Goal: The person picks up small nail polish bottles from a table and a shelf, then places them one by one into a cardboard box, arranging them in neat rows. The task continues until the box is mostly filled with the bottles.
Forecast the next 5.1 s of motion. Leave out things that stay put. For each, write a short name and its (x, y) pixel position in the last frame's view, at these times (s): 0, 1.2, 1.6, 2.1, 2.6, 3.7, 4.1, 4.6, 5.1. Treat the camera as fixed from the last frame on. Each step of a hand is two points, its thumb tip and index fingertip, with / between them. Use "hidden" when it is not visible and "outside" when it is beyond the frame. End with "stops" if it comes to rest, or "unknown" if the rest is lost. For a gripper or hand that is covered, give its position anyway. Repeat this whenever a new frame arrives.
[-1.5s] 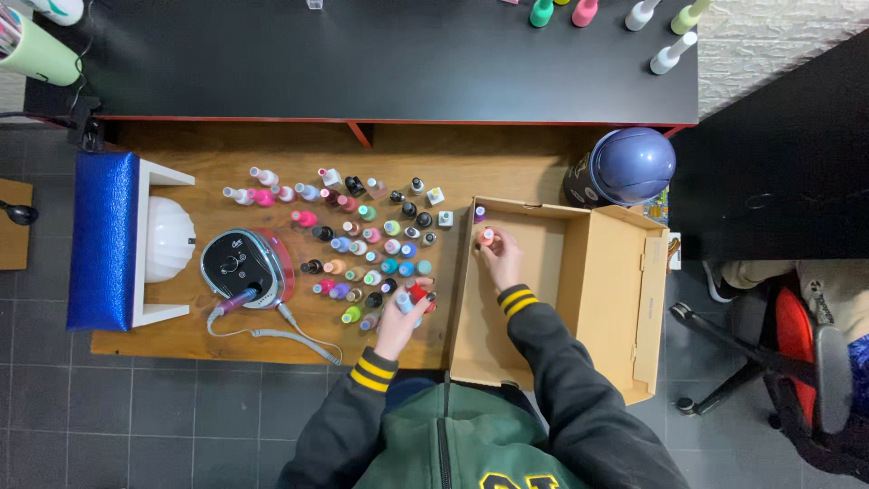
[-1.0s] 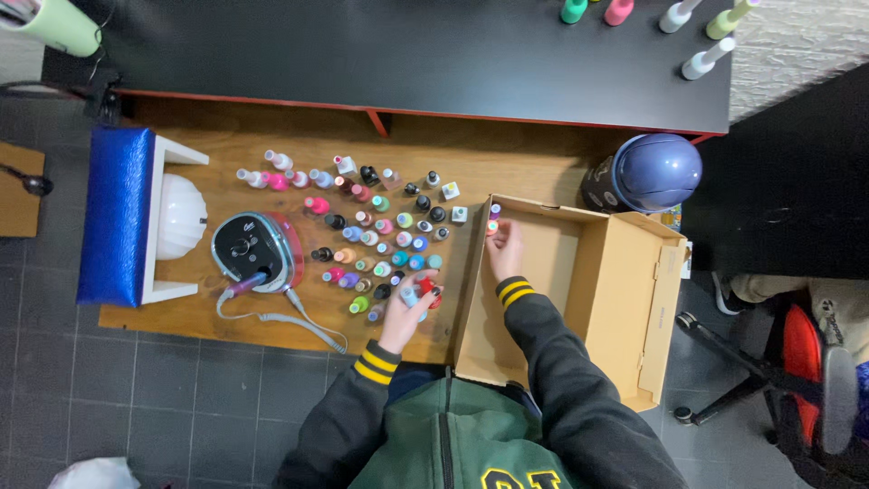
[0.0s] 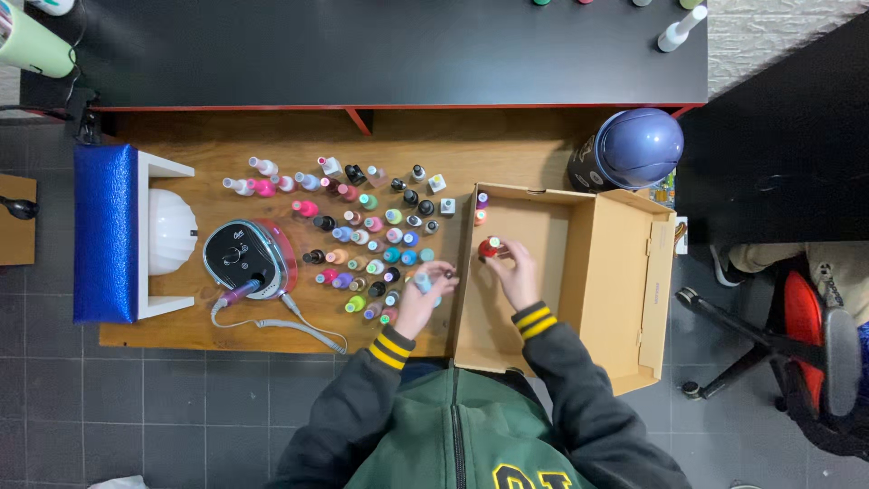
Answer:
red nail polish bottle: (489, 247) (477, 233) stops
light blue nail polish bottle: (424, 281) (458, 288) (486, 267) (476, 247) stops
white nail polish bottle: (678, 33) (678, 33) (678, 33) (678, 33) (678, 33) (686, 30) (623, 102) (552, 143) (513, 141)
left hand: (449, 275)/(449, 265) (468, 304)/(457, 269) (444, 299)/(438, 277) (404, 302)/(396, 294) (417, 289)/(409, 282) (479, 219)/(477, 210) (574, 152)/(569, 119) (562, 149)/(568, 141) (532, 134)/(532, 137)
right hand: (484, 258)/(495, 239) (471, 290)/(472, 271) (490, 274)/(494, 260) (474, 253)/(476, 240) (507, 239)/(510, 225) (693, 18)/(697, 11) (637, 87)/(627, 80) (643, 45)/(637, 31) outside

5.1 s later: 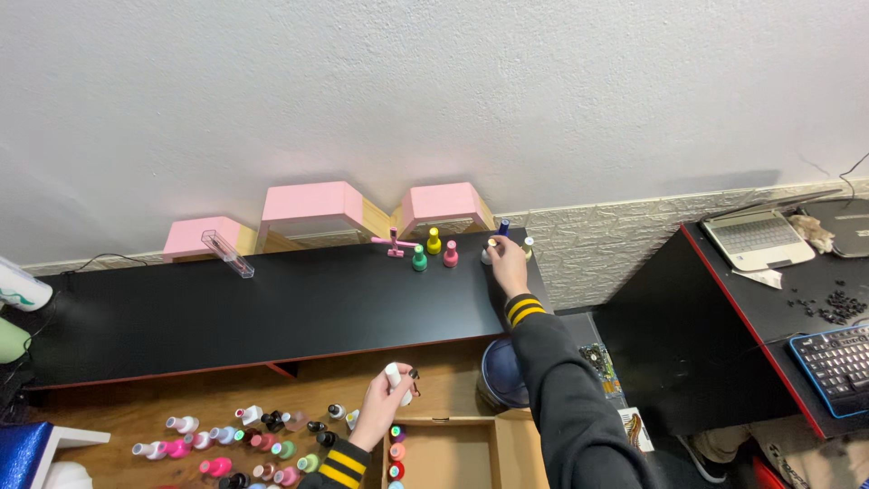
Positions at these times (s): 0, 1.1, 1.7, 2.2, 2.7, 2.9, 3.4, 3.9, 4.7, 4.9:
white nail polish bottle: (398, 383) (426, 375) (392, 383) (380, 401) outside outside outside outside outside outside
grayish white nail polish bottle: (489, 253) (444, 366) (410, 372) (401, 393) (350, 481) outside outside outside outside outside
pale green nail polish bottle: (527, 249) (527, 249) (522, 251) (504, 309) (436, 472) outside outside outside stops
left hand: (411, 376)/(414, 377) (441, 365)/(451, 350) (410, 367)/(417, 354) (400, 388)/(404, 374) (347, 478)/(348, 460) outside outside outside outside outside
right hand: (490, 246)/(492, 237) (493, 288)/(487, 282) (524, 245)/(525, 237) (512, 299)/(510, 292) (444, 471)/(441, 458) outside outside outside outside outside

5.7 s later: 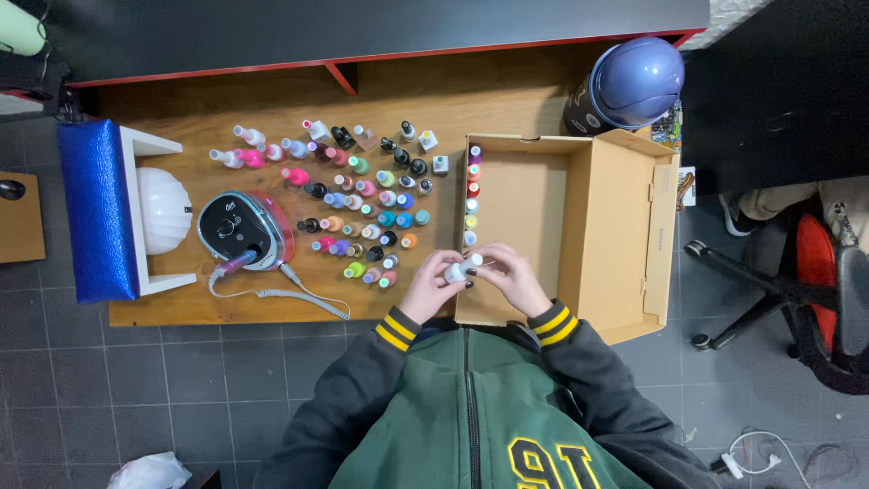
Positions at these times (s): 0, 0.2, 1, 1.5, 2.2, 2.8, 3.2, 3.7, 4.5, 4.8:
dark blue nail polish bottle: outside outside outside outside outside outside (549, 16) (479, 40) (506, 45) (478, 48)
pink nail polish bottle: outside outside outside outside outside outside outside outside (530, 31) (498, 40)
left hand: (469, 283)/(462, 259) (463, 280)/(458, 256) (412, 283)/(410, 274) (432, 239)/(431, 231) (461, 153)/(459, 148) (527, 43)/(529, 23) (582, 13)/outside (504, 28)/(501, 24) (545, 24)/outside (512, 18)/(509, 9)
right hand: (471, 271)/(470, 252) (480, 269)/(479, 253) (472, 265)/(470, 249) (578, 141)/(576, 134) outside outside outside outside outside outside

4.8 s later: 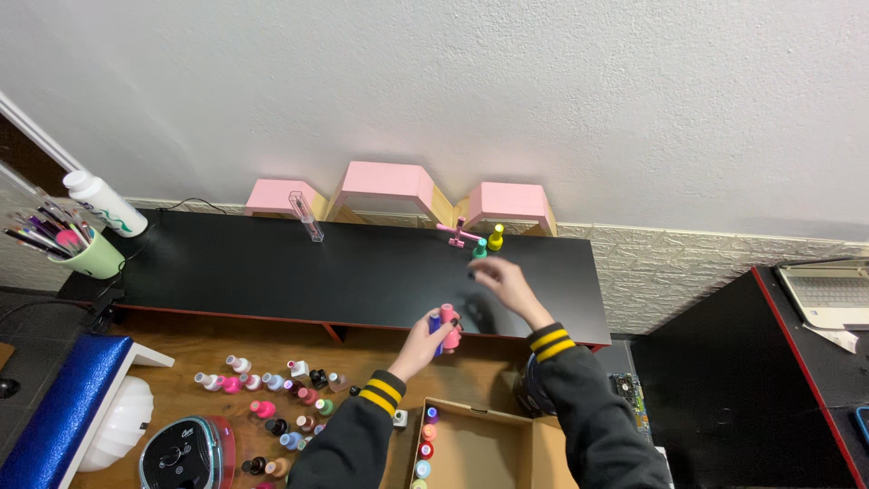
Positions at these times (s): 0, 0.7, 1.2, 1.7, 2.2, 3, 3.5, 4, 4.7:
dark blue nail polish bottle: (436, 330) (412, 336) (429, 335) (416, 340) (399, 343) (370, 394) outside outside outside
pink nail polish bottle: (449, 329) (425, 331) (440, 333) (425, 333) (408, 337) (391, 379) outside outside outside
teal green nail polish bottle: (479, 250) (478, 263) (455, 332) (440, 333) (422, 335) (405, 380) outside outside outside
yellow nail polish bottle: (496, 238) (496, 238) (496, 238) (496, 238) (495, 237) (467, 348) outside outside outside
left hand: (456, 321)/(455, 314) (431, 319)/(429, 319) (450, 327)/(450, 324) (436, 328)/(432, 320) (419, 329)/(417, 321) (397, 378)/(398, 368) outside/(339, 481) outside outside
right hand: (472, 276)/(467, 263) (483, 256)/(480, 246) (453, 314)/(445, 308) (478, 261)/(475, 251) (498, 244)/(495, 222) (476, 346)/(470, 331) outside outside outside

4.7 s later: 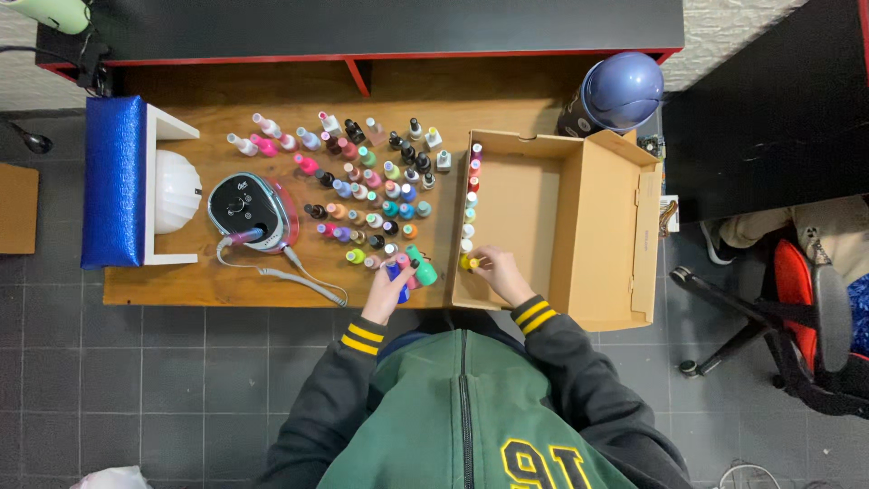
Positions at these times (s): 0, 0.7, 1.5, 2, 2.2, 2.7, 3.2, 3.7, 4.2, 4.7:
dark blue nail polish bottle: (398, 281) (418, 275) (409, 274) (402, 282) (408, 285) (453, 278) (438, 267) (408, 274) (438, 266) (484, 264)
pink nail polish bottle: (407, 272) (430, 267) (422, 267) (416, 274) (424, 277) (472, 275) (490, 272) (470, 292) stops
teal green nail polish bottle: (424, 269) (446, 276) (472, 277) (465, 277) stops
left hand: (418, 264)/(413, 265) (443, 274)/(438, 260) (432, 263)/(434, 249) (432, 271)/(428, 265) (431, 276)/(430, 263) (471, 288)/(471, 275) (457, 271)/(463, 251) (427, 262)/(429, 265) (447, 282)/(449, 254) (473, 283)/(472, 250)
right hand: (470, 269)/(467, 257) (472, 263)/(468, 247) (479, 282)/(473, 273) (468, 283)/(464, 277) (471, 282)/(465, 271) (478, 276)/(474, 260) (491, 276)/(485, 264) (476, 295)/(465, 286) (489, 274)/(480, 262) (492, 272)/(487, 256)

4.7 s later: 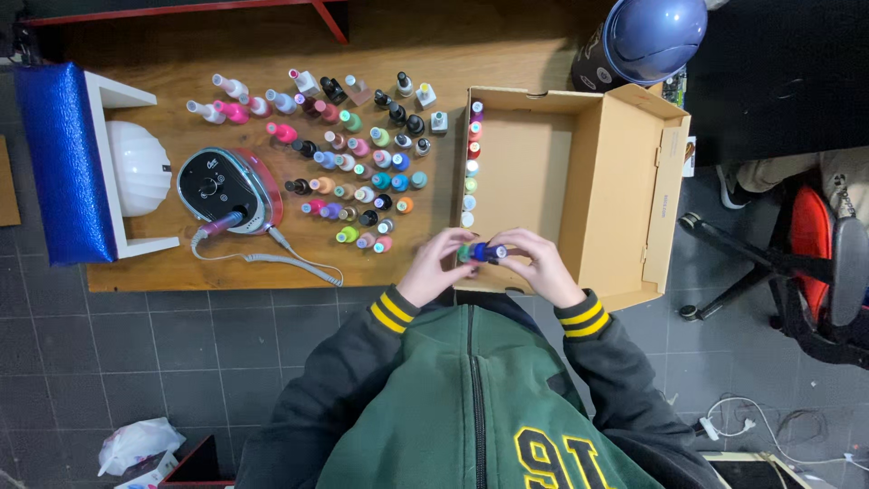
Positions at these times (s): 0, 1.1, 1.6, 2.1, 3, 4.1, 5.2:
coral pink nail polish bottle: (383, 244) (383, 244) (381, 252) (399, 278) (460, 245) (482, 240) (483, 240)
nude mauve nail polish bottle: (365, 240) (365, 240) (365, 240) (365, 240) (372, 252) (428, 254) (490, 222)
left hand: (473, 271)/(472, 236) (375, 263)/(369, 246) (381, 256)/(383, 247) (402, 285)/(397, 269) (371, 260)/(365, 246) (420, 263)/(419, 247) (416, 252)/(426, 242)
right hand: (494, 261)/(489, 243) (491, 258)/(479, 242) (470, 259)/(459, 256) (405, 284)/(400, 272) (461, 255)/(458, 242) (491, 243)/(481, 231) (494, 227)/(487, 216)

